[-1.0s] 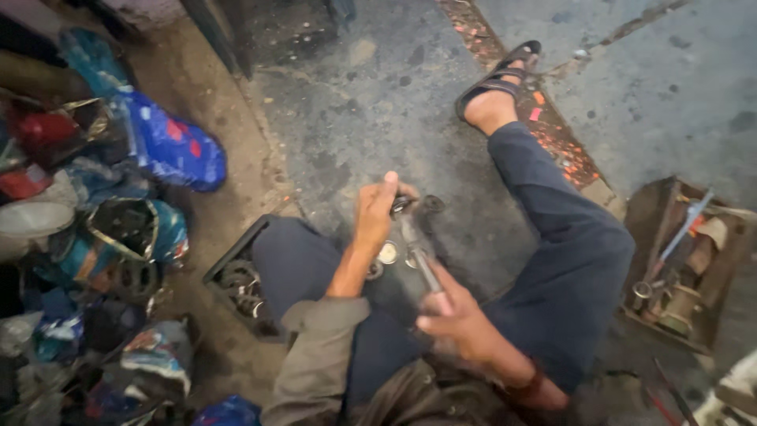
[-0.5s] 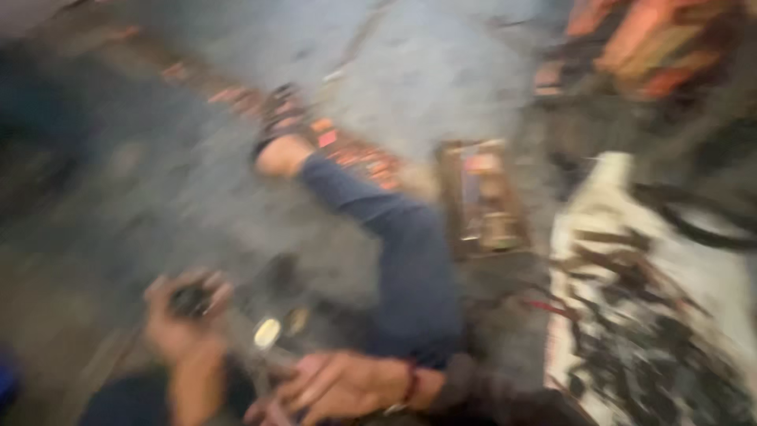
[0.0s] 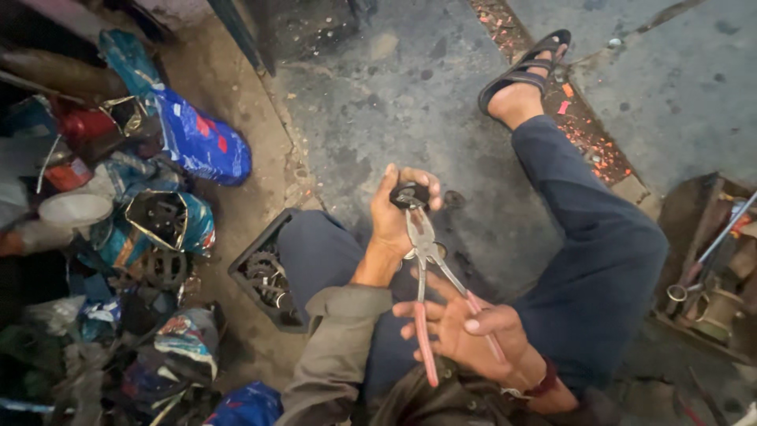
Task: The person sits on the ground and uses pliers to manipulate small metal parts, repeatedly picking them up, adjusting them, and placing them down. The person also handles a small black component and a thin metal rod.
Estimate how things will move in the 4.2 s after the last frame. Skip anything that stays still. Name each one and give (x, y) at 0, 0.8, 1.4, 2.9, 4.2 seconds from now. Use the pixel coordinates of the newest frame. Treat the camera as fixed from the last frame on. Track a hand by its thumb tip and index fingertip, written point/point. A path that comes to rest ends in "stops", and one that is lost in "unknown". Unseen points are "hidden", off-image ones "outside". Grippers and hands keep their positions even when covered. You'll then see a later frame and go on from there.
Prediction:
red-handled pliers: (431, 263) (434, 267) (444, 254) (460, 253) (445, 268)
small round black component: (409, 195) (408, 190) (425, 193) (420, 188) (423, 195)
left hand: (387, 166)/(420, 183) (390, 162)/(418, 176) (406, 165)/(432, 181) stops
right hand: (471, 327)/(412, 274) (473, 341)/(421, 277) (452, 309)/(454, 243) (469, 303)/(457, 241) (483, 326)/(432, 265)

